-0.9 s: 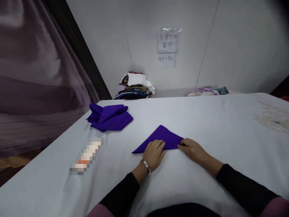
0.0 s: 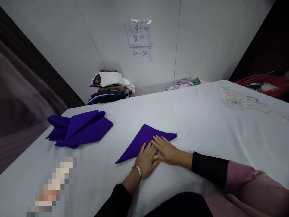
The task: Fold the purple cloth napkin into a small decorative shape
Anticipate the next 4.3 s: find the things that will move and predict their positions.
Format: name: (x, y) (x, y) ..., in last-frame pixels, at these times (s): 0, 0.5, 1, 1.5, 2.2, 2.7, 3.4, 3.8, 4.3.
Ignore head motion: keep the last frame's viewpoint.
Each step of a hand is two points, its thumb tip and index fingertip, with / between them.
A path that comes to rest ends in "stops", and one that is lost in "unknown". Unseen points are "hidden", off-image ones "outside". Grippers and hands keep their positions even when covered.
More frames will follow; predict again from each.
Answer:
left hand: (160, 160)/(160, 144) (161, 160)/(159, 145) (162, 161)/(160, 146) (161, 151)/(154, 137) unknown
right hand: (153, 159)/(151, 141) (166, 153)/(164, 138) (169, 153)/(164, 141) (171, 154)/(166, 141) (170, 154)/(166, 141) (169, 153)/(165, 141) (150, 154)/(146, 137) (143, 147)/(142, 134) (157, 142)/(155, 131)

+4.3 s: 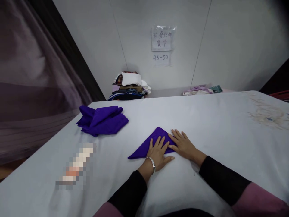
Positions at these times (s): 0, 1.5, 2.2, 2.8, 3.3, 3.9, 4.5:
right hand: (169, 146)/(168, 134) (169, 147)/(168, 135) (169, 146)/(168, 135) (150, 143)/(150, 131) (156, 136)/(157, 128) (159, 147)/(159, 133) (182, 131)/(181, 124)

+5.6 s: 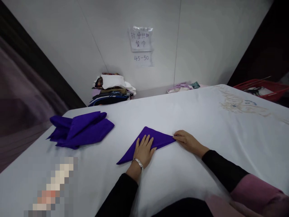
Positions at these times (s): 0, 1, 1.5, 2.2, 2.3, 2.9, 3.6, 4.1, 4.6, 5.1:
purple triangular folded napkin: (148, 139) (147, 145) (146, 146) (143, 148) (143, 148) (140, 149) stops
left hand: (155, 148)/(154, 138) (120, 164)/(122, 161) (117, 165)/(118, 168) (115, 167)/(117, 170) (115, 167)/(117, 170) (121, 156)/(123, 152) (156, 152)/(150, 139) stops
right hand: (177, 139)/(171, 139) (179, 145)/(174, 140) (179, 144)/(173, 140) (179, 143)/(173, 140) (179, 143)/(173, 140) (179, 143)/(172, 140) (179, 148)/(173, 139) (182, 147)/(177, 137) (156, 151)/(151, 138) (164, 155)/(159, 141)

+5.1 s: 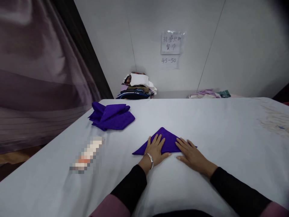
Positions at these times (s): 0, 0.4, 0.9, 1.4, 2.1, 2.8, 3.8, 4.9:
purple triangular folded napkin: (165, 140) (165, 140) (165, 140) (165, 140) (165, 140) (165, 140) (167, 143) (180, 146)
right hand: (178, 158)/(174, 143) (182, 154)/(180, 139) (158, 144)/(159, 133) (159, 146)/(159, 134) (159, 145)/(159, 134) (161, 143)/(159, 133) (186, 148)/(176, 140) (199, 154)/(190, 144)

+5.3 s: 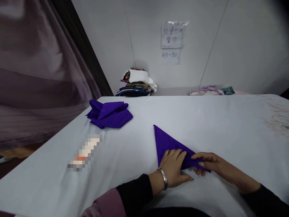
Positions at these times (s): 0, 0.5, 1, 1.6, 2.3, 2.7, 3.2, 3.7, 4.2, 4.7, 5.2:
purple triangular folded napkin: (173, 149) (174, 156) (173, 160) (172, 155) (169, 153) stops
left hand: (195, 182)/(188, 152) (184, 170)/(189, 169) (181, 164)/(181, 162) (177, 162)/(175, 154) (158, 166)/(158, 151) (166, 142)/(166, 138) (171, 134)/(168, 132) (170, 135)/(167, 134) (168, 133)/(169, 133) (169, 134)/(169, 132) (170, 136)/(170, 133)
right hand: (199, 164)/(190, 159) (194, 174)/(177, 157) (182, 157)/(172, 149) (173, 142)/(175, 144) (169, 137)/(171, 137) (170, 139)/(173, 139) (171, 137)/(171, 135) (172, 137)/(172, 136) (173, 137)/(173, 137) stops

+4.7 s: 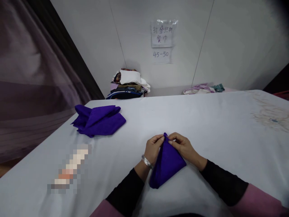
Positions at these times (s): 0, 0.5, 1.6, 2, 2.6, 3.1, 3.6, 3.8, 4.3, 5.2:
left hand: (165, 138)/(166, 136) (166, 140)/(166, 137) (164, 138)/(164, 140) (166, 139)/(166, 141) (165, 138)/(166, 140) (164, 137)/(165, 139) (167, 141)/(169, 142) (168, 142)/(168, 142) (167, 142)/(165, 137) (160, 141)/(162, 139)

